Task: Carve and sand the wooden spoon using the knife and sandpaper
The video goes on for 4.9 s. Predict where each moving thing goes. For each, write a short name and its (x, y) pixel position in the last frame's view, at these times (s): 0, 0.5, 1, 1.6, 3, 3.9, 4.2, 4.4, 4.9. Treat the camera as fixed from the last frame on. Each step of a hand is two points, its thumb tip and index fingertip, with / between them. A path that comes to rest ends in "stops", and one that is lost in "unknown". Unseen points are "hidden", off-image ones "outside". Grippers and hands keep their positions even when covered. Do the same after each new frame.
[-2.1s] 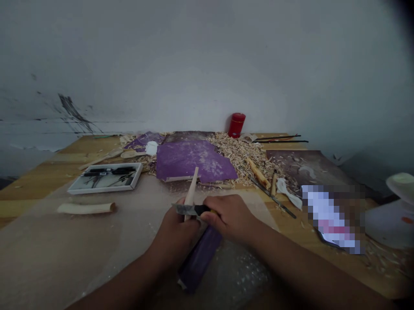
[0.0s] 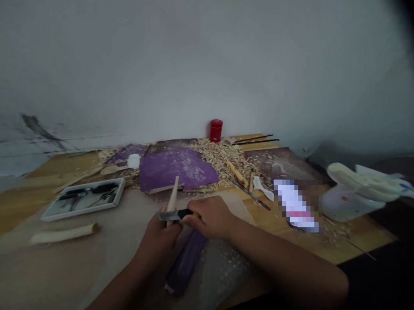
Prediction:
yellow-handled utility knife: (187, 214) (198, 197) (189, 215) (202, 188) (192, 208) (195, 200) (196, 199) (191, 215) (197, 198)
left hand: (181, 226)/(178, 222) (180, 230)/(173, 225) (184, 233)/(178, 224) (178, 235)/(172, 228) (182, 234)/(175, 227) (182, 226)/(180, 223) (184, 221)/(179, 220) (183, 217)/(183, 216) (182, 221)/(178, 220)
right hand: (184, 221)/(192, 215) (195, 203)/(202, 201) (186, 222)/(195, 216) (198, 194)/(207, 193) (188, 214)/(196, 209) (195, 201)/(203, 197) (195, 201)/(201, 203) (185, 220)/(193, 220) (194, 204)/(202, 196)

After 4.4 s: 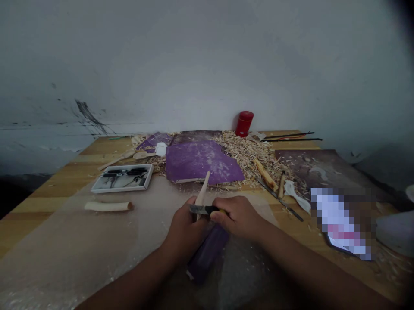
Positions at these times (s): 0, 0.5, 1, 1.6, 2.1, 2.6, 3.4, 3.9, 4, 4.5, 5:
yellow-handled utility knife: (215, 211) (222, 194) (214, 210) (223, 197) (222, 194) (210, 213) (212, 210) (229, 187) (214, 204) (229, 188) (215, 205)
left hand: (209, 212)/(209, 211) (208, 216)/(204, 214) (210, 216)/(208, 213) (208, 219)/(197, 218) (205, 232)/(197, 226) (209, 229)/(203, 228) (210, 223)/(207, 233) (209, 219)/(205, 215) (210, 217)/(208, 215) (205, 218)/(200, 219) (204, 215)/(203, 216)
right hand: (211, 216)/(217, 216) (220, 201)/(227, 193) (212, 215)/(218, 213) (219, 201)/(223, 201) (222, 198)/(228, 194) (208, 220)/(214, 217) (209, 216)/(215, 212) (226, 192)/(230, 192) (213, 209)/(220, 207) (223, 194)/(230, 191) (213, 212)/(219, 206)

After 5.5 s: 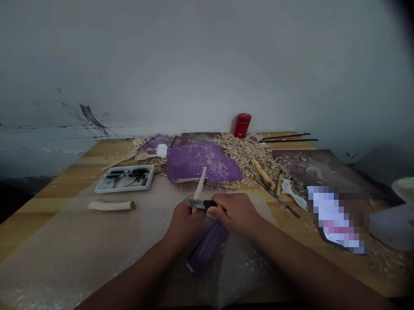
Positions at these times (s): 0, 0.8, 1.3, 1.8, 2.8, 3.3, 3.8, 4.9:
yellow-handled utility knife: (212, 205) (213, 205) (239, 173) (217, 200) (221, 195) (220, 196) (225, 187) (213, 207)
right hand: (211, 209)/(217, 208) (211, 208)/(218, 208) (234, 178)/(238, 179) (214, 204)/(221, 199) (217, 203)/(223, 198) (217, 200)/(222, 201) (224, 190)/(231, 188) (212, 210)/(217, 211)

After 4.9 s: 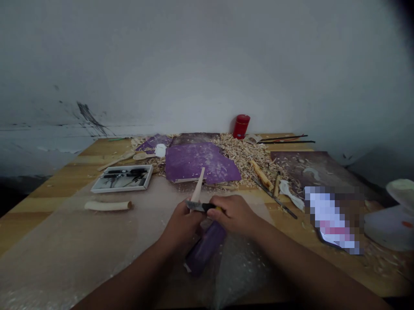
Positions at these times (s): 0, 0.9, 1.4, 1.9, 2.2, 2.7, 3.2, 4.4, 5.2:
yellow-handled utility knife: (212, 208) (211, 207) (228, 185) (219, 195) (232, 182) (218, 201) (225, 191) (219, 203) (217, 205)
left hand: (208, 213)/(204, 210) (207, 215)/(207, 213) (207, 213)/(200, 212) (204, 217)/(204, 214) (211, 211)/(204, 210) (202, 202)/(203, 211) (204, 202)/(205, 213) stops
right hand: (211, 210)/(215, 211) (207, 214)/(212, 213) (226, 189)/(228, 191) (217, 201)/(225, 197) (229, 186)/(232, 188) (216, 205)/(219, 207) (222, 197)/(229, 194) (218, 207)/(220, 208) (216, 210)/(217, 213)

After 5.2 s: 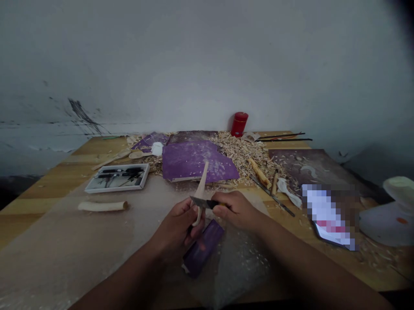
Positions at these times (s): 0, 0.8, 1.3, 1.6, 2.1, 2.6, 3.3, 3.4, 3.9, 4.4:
yellow-handled utility knife: (215, 205) (217, 206) (232, 182) (217, 202) (222, 191) (218, 200) (219, 201) (219, 199) (219, 206) (220, 201)
left hand: (202, 206)/(203, 217) (202, 209)/(203, 228) (207, 208)/(210, 219) (205, 205)/(204, 216) (202, 204)/(203, 213) (205, 208)/(204, 220) stops
right hand: (213, 210)/(215, 213) (215, 213)/(215, 213) (231, 187)/(230, 187) (216, 208)/(219, 209) (219, 198)/(224, 191) (216, 208)/(220, 206) (217, 209)/(219, 207) (217, 205)/(220, 201) (220, 210)/(219, 214) (219, 207)/(219, 206)

